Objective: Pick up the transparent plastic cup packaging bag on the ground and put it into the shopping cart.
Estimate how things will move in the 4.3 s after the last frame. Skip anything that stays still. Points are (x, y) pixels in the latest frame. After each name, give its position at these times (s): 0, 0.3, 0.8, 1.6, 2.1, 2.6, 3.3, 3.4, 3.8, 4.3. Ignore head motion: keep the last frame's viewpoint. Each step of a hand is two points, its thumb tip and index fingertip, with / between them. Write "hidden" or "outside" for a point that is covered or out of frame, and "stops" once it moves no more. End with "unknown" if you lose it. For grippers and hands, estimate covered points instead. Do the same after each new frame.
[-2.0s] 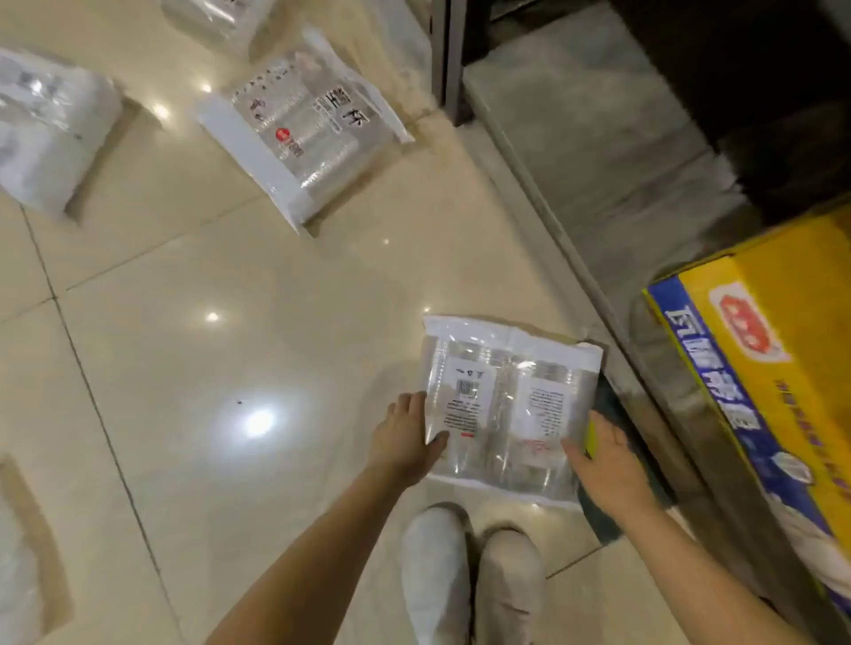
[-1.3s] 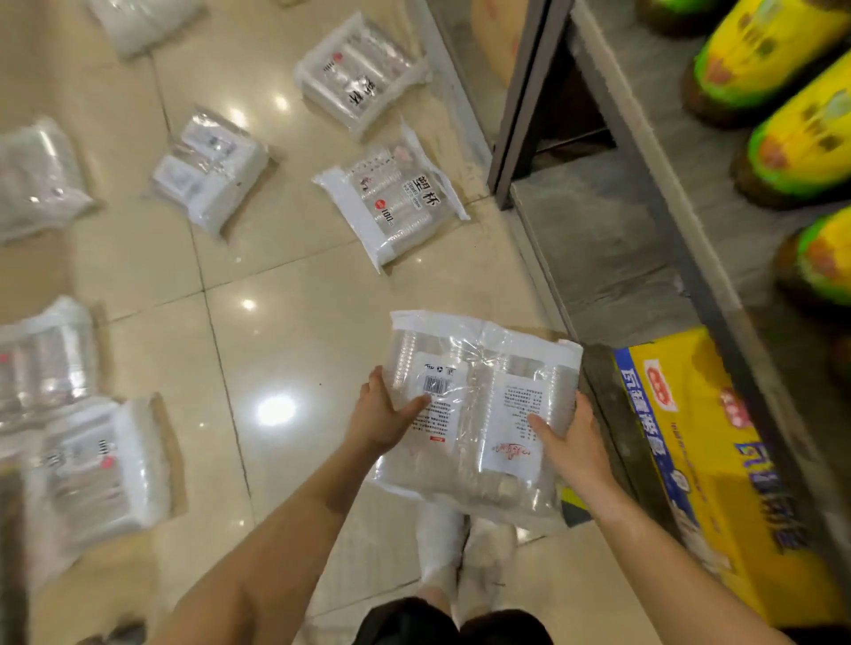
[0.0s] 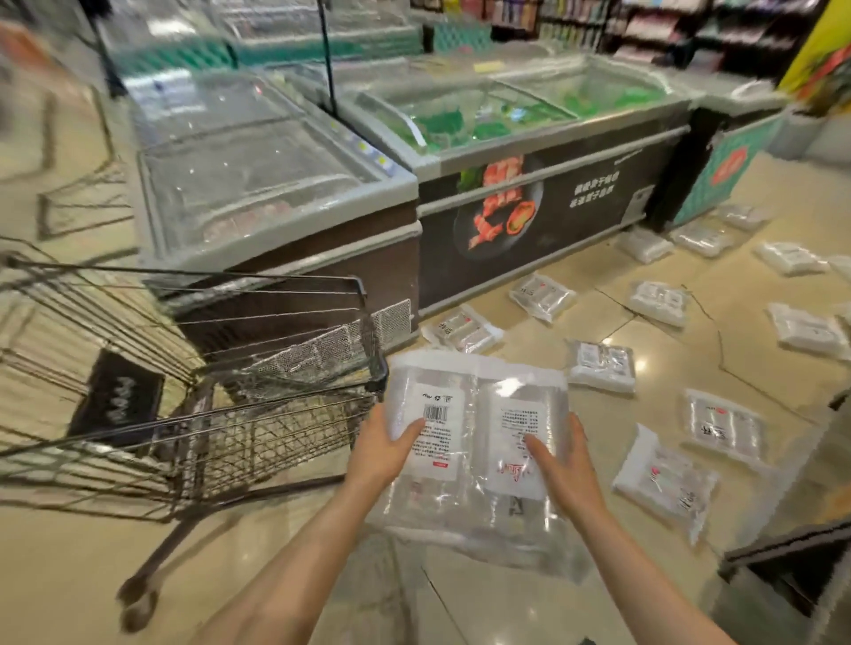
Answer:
transparent bag of plastic cups: (476, 452) (344, 432) (198, 401) (207, 345) (232, 388) (206, 383) stops
left hand: (424, 417)/(403, 405) (284, 411)/(268, 398) (136, 385)/(122, 386) (168, 339)/(152, 339) (212, 408)/(192, 377) (195, 287)/(194, 263) (157, 302)/(155, 263) (152, 301)/(148, 262) (157, 288)/(155, 261) (331, 255)/(327, 244)
right hand: (526, 434)/(571, 406) (390, 408)/(435, 372) (227, 368)/(268, 336) (224, 324)/(259, 299) (250, 375)/(266, 349) (231, 294)/(235, 268) (206, 291)/(204, 259) (199, 291)/(199, 258) (203, 273)/(202, 248) (364, 249)/(369, 231)

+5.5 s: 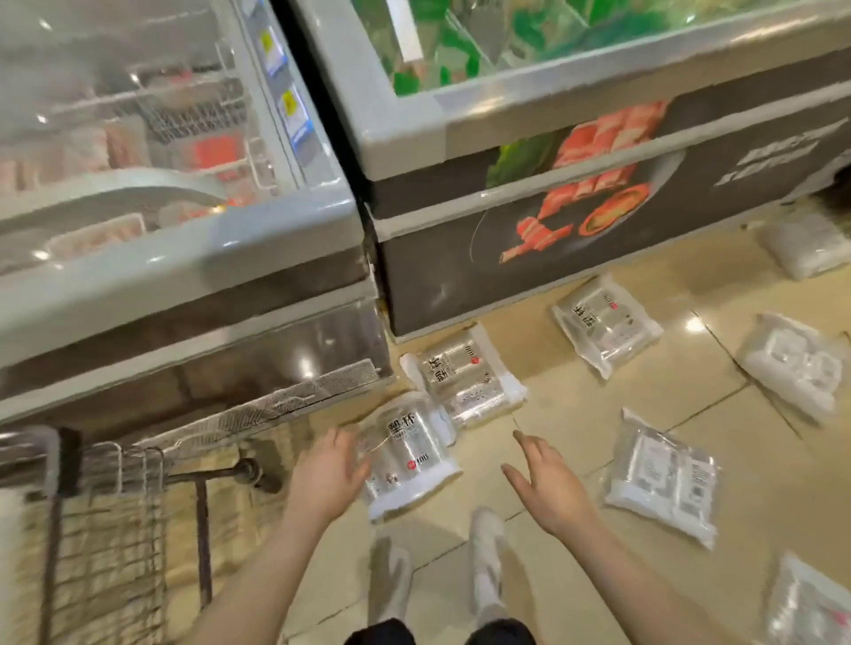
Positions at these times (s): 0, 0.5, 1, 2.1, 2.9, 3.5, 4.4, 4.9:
transparent bag of plastic cups: (403, 455) (403, 455) (396, 453) (297, 558) outside outside outside outside
left hand: (372, 457)/(351, 444) (381, 474)/(363, 463) (379, 475)/(360, 479) outside unknown
right hand: (507, 463)/(518, 430) (455, 447)/(460, 429) (427, 452)/(442, 439) (397, 509)/(403, 444) outside outside outside outside

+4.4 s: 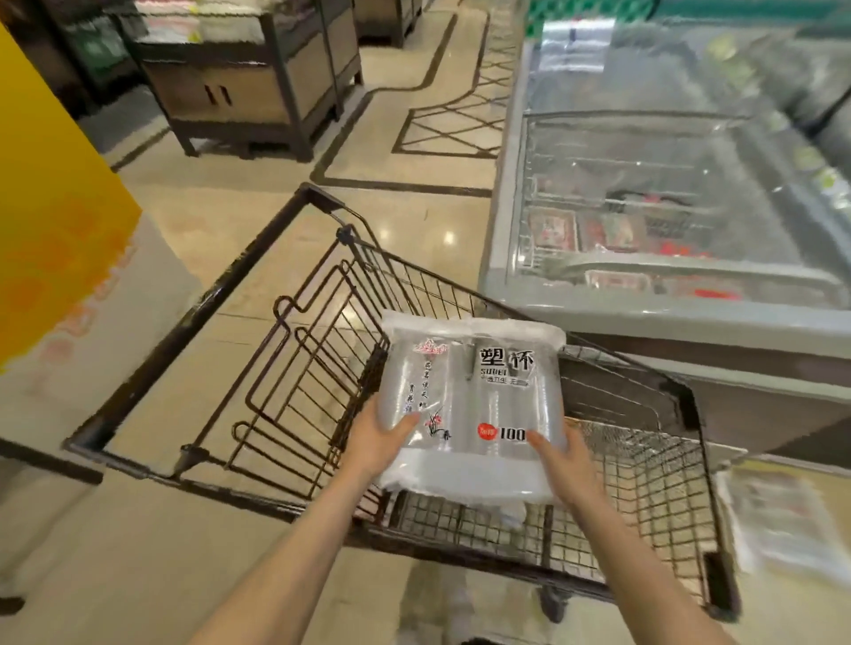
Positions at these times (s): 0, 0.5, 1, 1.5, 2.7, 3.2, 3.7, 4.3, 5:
transparent bag of plastic cups: (471, 406) (468, 415) (469, 426) stops
left hand: (421, 412)/(387, 390) (427, 416)/(410, 408) (426, 427)/(410, 412) (473, 388)/(468, 358) outside outside outside outside outside
right hand: (528, 431)/(548, 425) (503, 429)/(525, 430) (500, 447)/(524, 445) (548, 445)/(577, 418) unknown

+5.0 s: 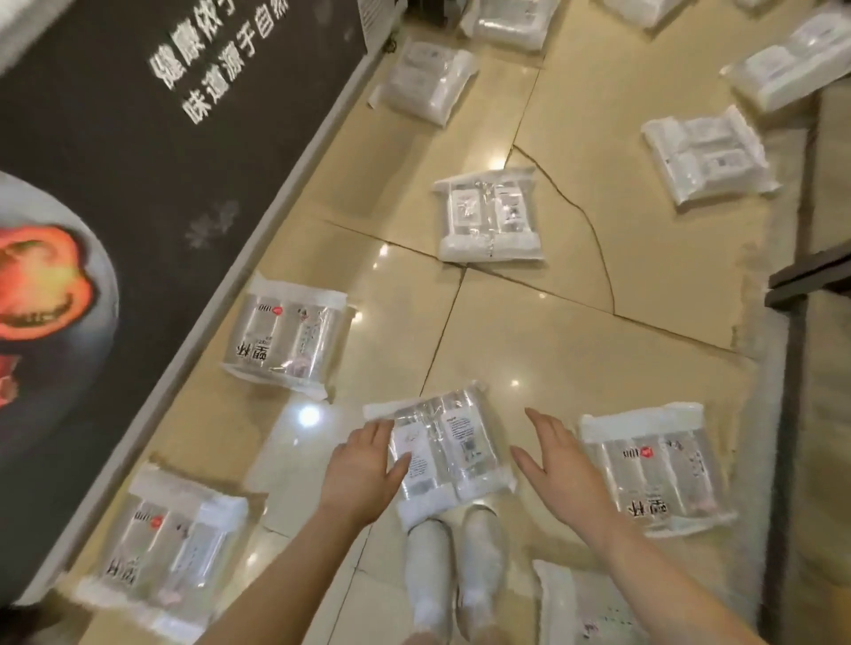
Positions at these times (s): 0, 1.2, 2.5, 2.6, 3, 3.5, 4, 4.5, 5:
transparent bag of plastic cups: (443, 450) (417, 435) hidden hidden hidden hidden hidden hidden hidden
left hand: (411, 449)/(389, 419) (346, 421)/(285, 408) unknown
right hand: (518, 445)/(529, 407) (483, 400)/(520, 369) unknown

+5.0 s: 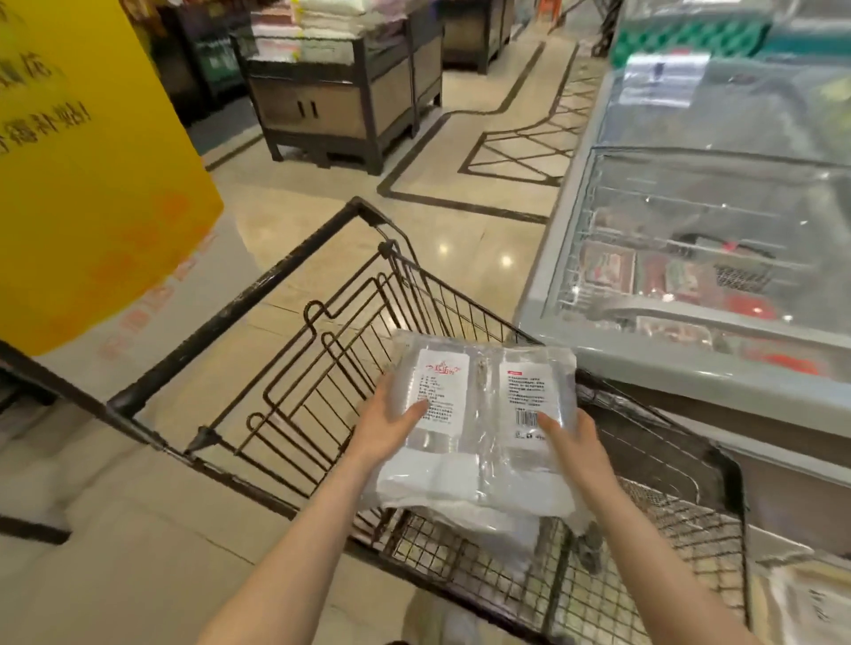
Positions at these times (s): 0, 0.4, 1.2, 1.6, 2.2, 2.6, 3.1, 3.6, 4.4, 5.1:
transparent bag of plastic cups: (479, 428) (481, 436) (486, 448) stops
left hand: (432, 397)/(402, 361) (447, 415)/(429, 385) (537, 406)/(539, 375) (750, 567)/(768, 522) unknown
right hand: (537, 412)/(565, 403) (517, 431)/(546, 434) (591, 468)/(618, 448) outside unknown

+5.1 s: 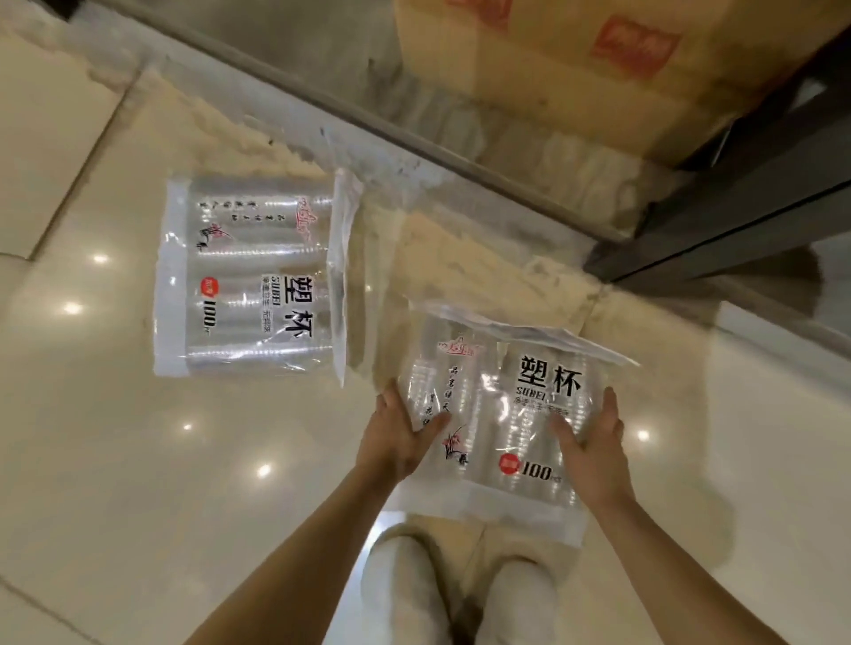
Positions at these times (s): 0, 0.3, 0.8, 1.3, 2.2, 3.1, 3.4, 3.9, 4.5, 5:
transparent bag of plastic cups: (499, 420) (491, 436) hidden hidden hidden hidden hidden hidden hidden hidden
left hand: (449, 413)/(397, 379) (427, 421)/(363, 390) unknown
right hand: (552, 414)/(608, 387) (571, 418)/(638, 385) unknown

